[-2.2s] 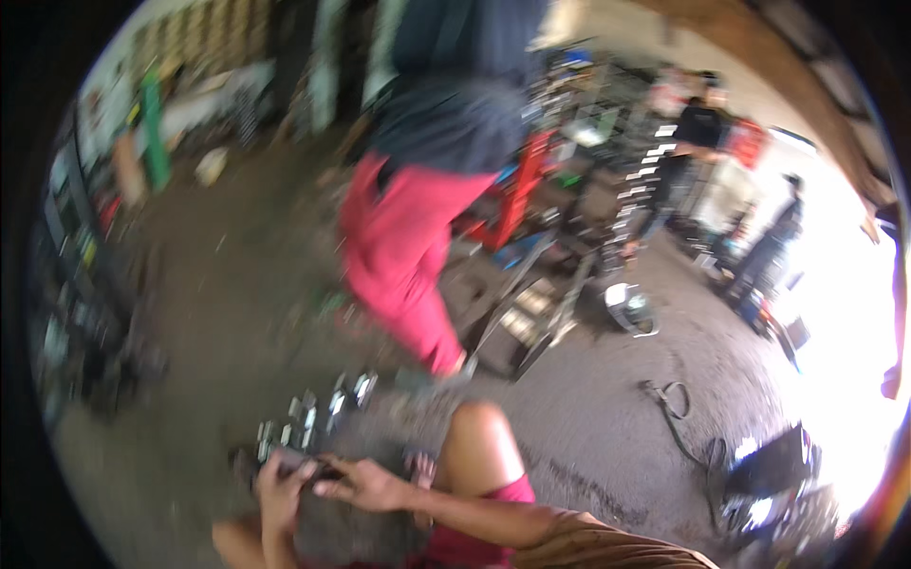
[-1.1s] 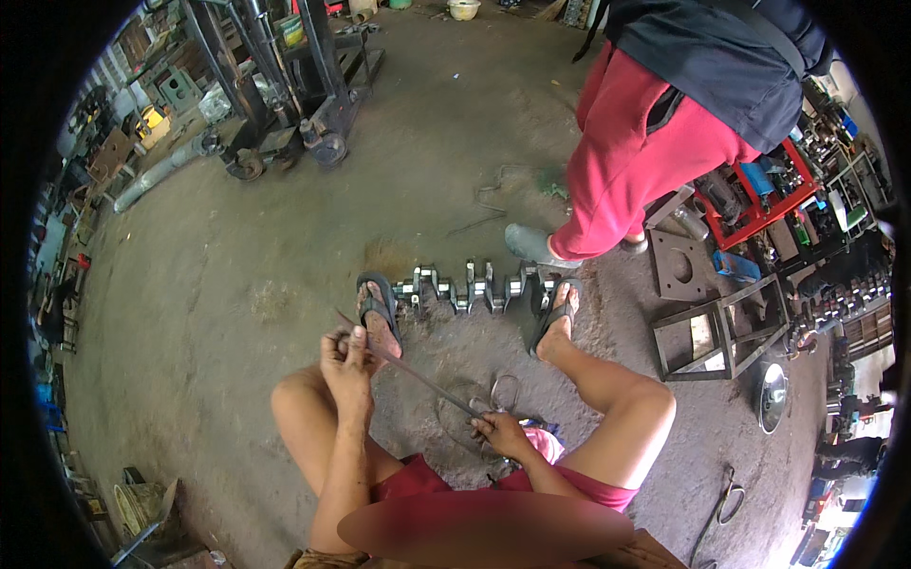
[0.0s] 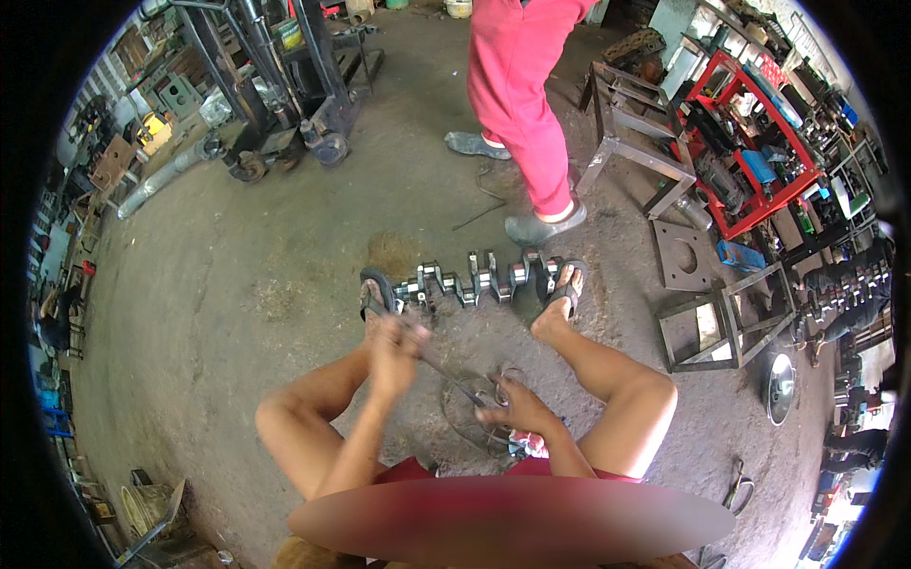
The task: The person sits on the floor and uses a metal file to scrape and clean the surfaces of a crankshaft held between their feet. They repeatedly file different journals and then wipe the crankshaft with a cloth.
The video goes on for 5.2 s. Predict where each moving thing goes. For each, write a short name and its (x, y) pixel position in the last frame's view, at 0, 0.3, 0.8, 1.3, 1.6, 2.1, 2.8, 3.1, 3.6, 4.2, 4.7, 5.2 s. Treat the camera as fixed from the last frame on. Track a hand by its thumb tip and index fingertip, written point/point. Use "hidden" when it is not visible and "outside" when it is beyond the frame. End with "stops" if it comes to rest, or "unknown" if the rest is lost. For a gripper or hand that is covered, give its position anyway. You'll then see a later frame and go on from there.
long abrasive sanding strip: (450, 377) (464, 362) (455, 357) (450, 348) (454, 326) (448, 279) (456, 325) (445, 308) (450, 303) (455, 323) (451, 296) (459, 317)
left hand: (422, 328)/(413, 319) (465, 346)/(461, 350) (446, 268)/(434, 271) (456, 286)/(446, 285) (450, 251)/(441, 255) (446, 265)/(447, 271) (448, 282)/(449, 296) (448, 236)/(450, 245) (449, 309)/(451, 320) (451, 248)/(452, 259) (456, 298)/(457, 312) (458, 246)/(455, 259)
right hand: (483, 410)/(495, 376) (465, 372)/(466, 374) (451, 331)/(450, 329) (450, 323)/(448, 324) (450, 369)/(445, 376) (444, 320)/(441, 324) (457, 353)/(448, 357) (440, 349)/(434, 357) (449, 326)/(445, 334) (448, 369)/(455, 373) (453, 329)/(449, 335) (450, 362)/(459, 368)

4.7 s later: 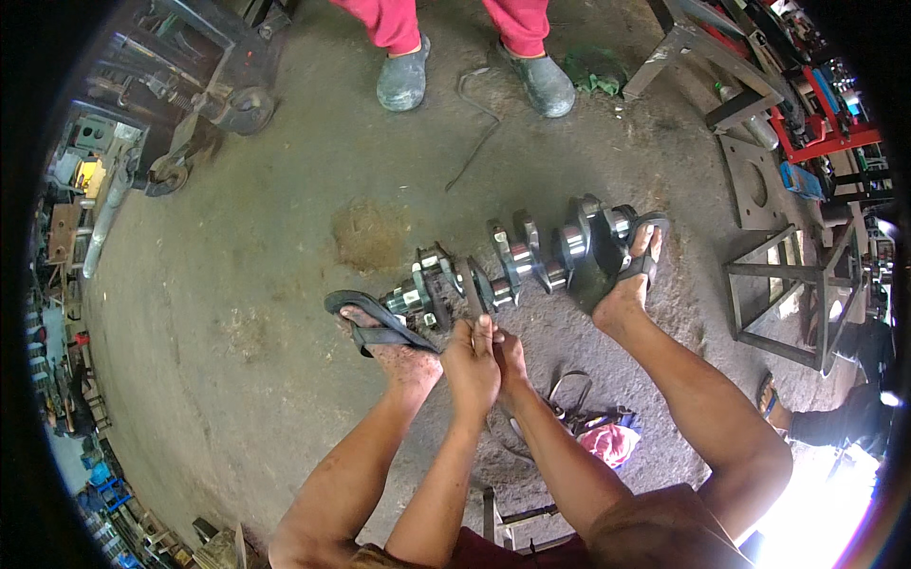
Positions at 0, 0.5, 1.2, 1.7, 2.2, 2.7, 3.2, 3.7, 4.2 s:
long abrasive sanding strip: (471, 296) (492, 338) (501, 340) (484, 312) (505, 346) (487, 320) (503, 347) (469, 287) (498, 346)
left hand: (484, 317)/(488, 333) (467, 217)/(467, 237) (483, 287)/(487, 305) (463, 231)/(463, 252) (485, 288)/(487, 305) (470, 248)/(463, 267) (481, 282)/(482, 295) (474, 300)/(480, 318) (473, 280)/(475, 295)
right hand: (483, 334)/(479, 344) (491, 404)/(503, 404) (493, 371)/(499, 369) (476, 342)/(485, 345) (499, 375)/(505, 376) (476, 331)/(485, 342) (501, 388)/(509, 389) (466, 327)/(470, 332) (494, 391)/(504, 389)

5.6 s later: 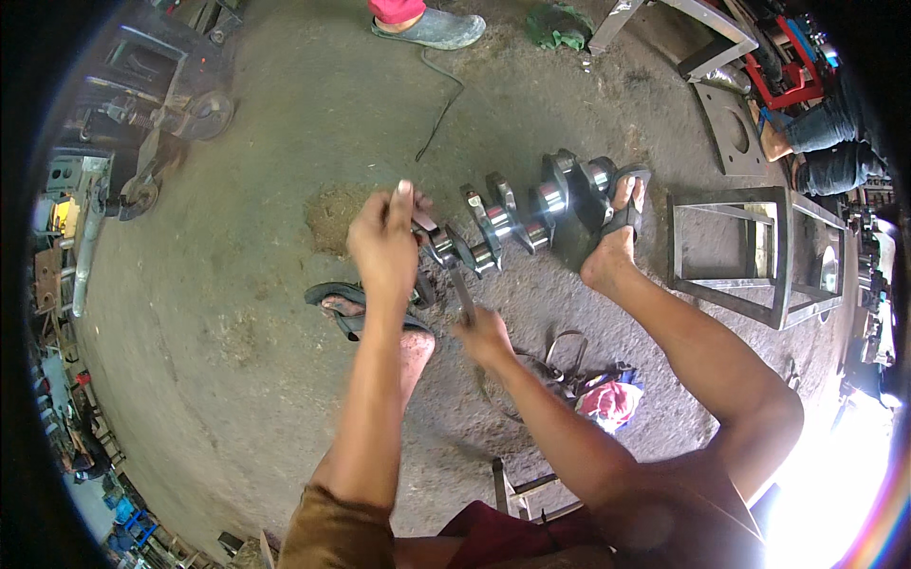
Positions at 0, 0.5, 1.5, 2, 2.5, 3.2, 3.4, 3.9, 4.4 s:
long abrasive sanding strip: (461, 292) (470, 299) (446, 270) (484, 321) (456, 265) (466, 278) (461, 265) (489, 317) (460, 273)
left hand: (407, 186)/(418, 207) (450, 280)/(459, 294) (452, 293)/(461, 305) (427, 209)/(430, 225) (475, 288)/(477, 304) (432, 205)/(436, 229) (488, 293)/(485, 309) (436, 206)/(442, 225) (476, 302)/(477, 315)
right hand: (452, 328)/(463, 325) (471, 331)/(479, 331) (469, 316)/(471, 319) (494, 387)/(504, 380) (479, 296)/(468, 305) (457, 301)/(464, 307) (483, 291)/(473, 301) (507, 385)/(517, 382) (488, 294)/(480, 308)

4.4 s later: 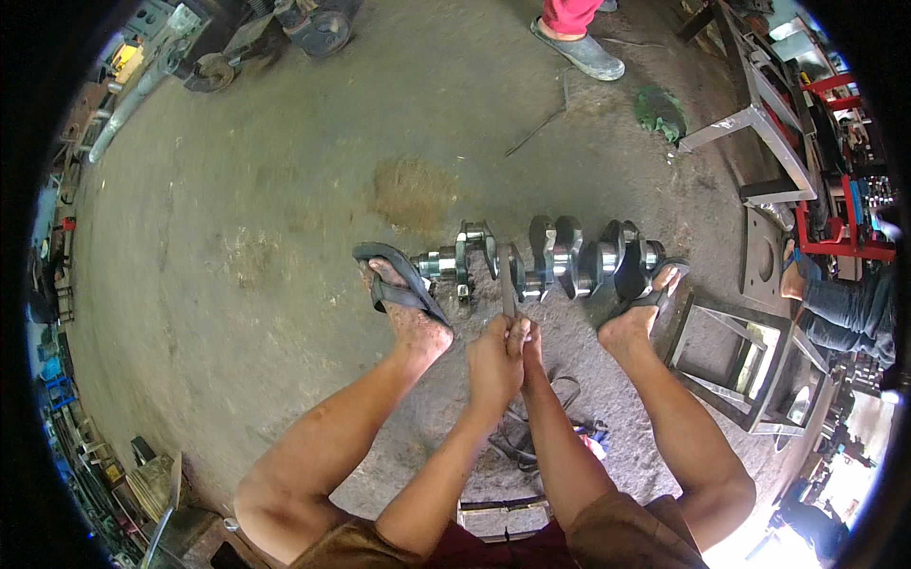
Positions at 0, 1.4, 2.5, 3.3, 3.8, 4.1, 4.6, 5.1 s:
steel crankshaft: (538, 260) (538, 260) (538, 260) (538, 260) (540, 260) (538, 261) (531, 332) (535, 276)
long abrasive sanding strip: (507, 289) (512, 339) (508, 323) (564, 333) (582, 338) stops
left hand: (525, 319)/(517, 331) (507, 228)/(506, 246) (503, 291)/(504, 300) (452, 324)/(441, 319) (465, 298)/(449, 290) (458, 299)/(448, 306) (443, 360)/(424, 366) (448, 247)/(431, 248)
right hand: (517, 317)/(504, 326) (497, 396)/(508, 397) (511, 349)/(499, 359) (627, 361)/(619, 362) (613, 292)/(632, 295) (618, 289)/(630, 300) (610, 362)/(622, 370) (629, 259)/(641, 266)

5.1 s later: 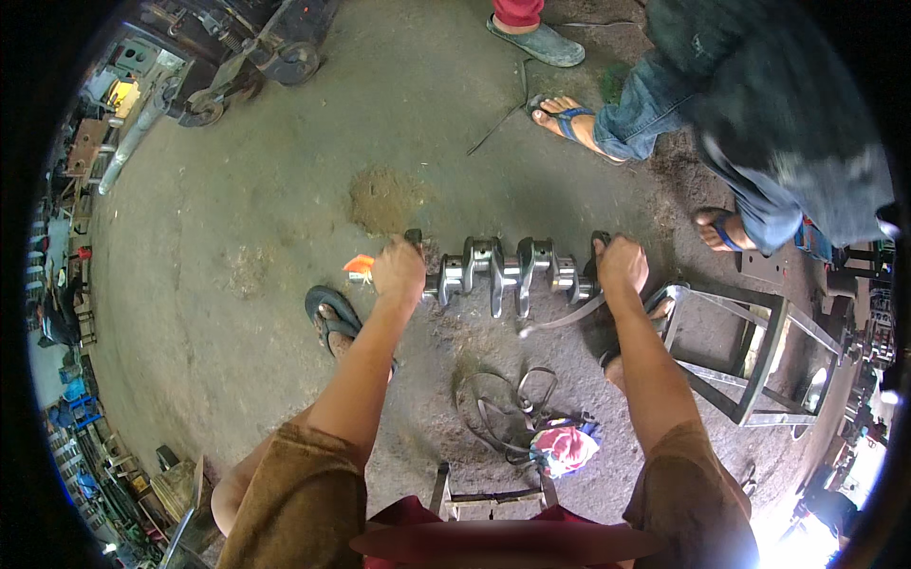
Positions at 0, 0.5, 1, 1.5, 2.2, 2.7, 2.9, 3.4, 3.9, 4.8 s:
steel crankshaft: (498, 270) (491, 241) (497, 253) stops
long abrasive sanding strip: (567, 319) (567, 319) (567, 319) (621, 270) (441, 405) (458, 373) (472, 362) (469, 310) (462, 354) (467, 320)
left hand: (414, 250)/(400, 252) (418, 203)/(415, 211) (415, 229)/(412, 233) (416, 264)/(403, 265) (329, 413)/(344, 407) (384, 385)/(388, 383) (474, 383)/(477, 378) (432, 237)/(424, 226) (442, 243)/(443, 244) (449, 192)/(445, 206)
right hand: (598, 245)/(614, 251) (592, 195)/(599, 192) (592, 206)/(600, 201) (631, 237)/(635, 248) (519, 535)/(534, 527) (499, 447)/(511, 426) (466, 394)/(472, 370) (467, 312)/(466, 304) (462, 286)/(457, 287) (463, 342)/(458, 349)

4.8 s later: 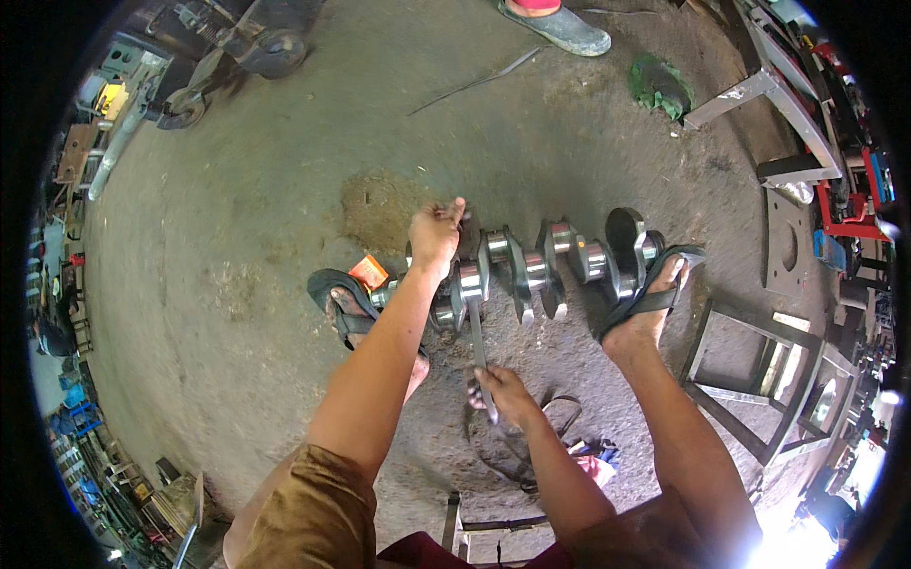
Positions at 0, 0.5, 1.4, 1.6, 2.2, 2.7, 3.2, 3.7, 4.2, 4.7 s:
long abrasive sanding strip: (477, 339) (458, 285) (472, 335) (468, 306) (490, 364) (473, 305) (495, 362) (481, 301) (505, 361) (483, 284)
left hand: (460, 199)/(454, 215) (457, 308)/(451, 320) (455, 240)/(445, 253) (468, 351)/(462, 358) (464, 249)/(460, 265) (483, 342)/(474, 351) (472, 254)/(469, 269) (497, 335)/(493, 346) (481, 260)/(474, 271) (510, 322)/(501, 330)
right hand: (476, 370)/(469, 377) (472, 324)/(463, 329) (448, 370)/(461, 376) (450, 330)/(452, 331) (485, 437)/(493, 440) (459, 336)/(465, 335) (489, 428)/(497, 422) (485, 319)/(475, 316) (499, 410)/(508, 406) (482, 329)/(475, 331)

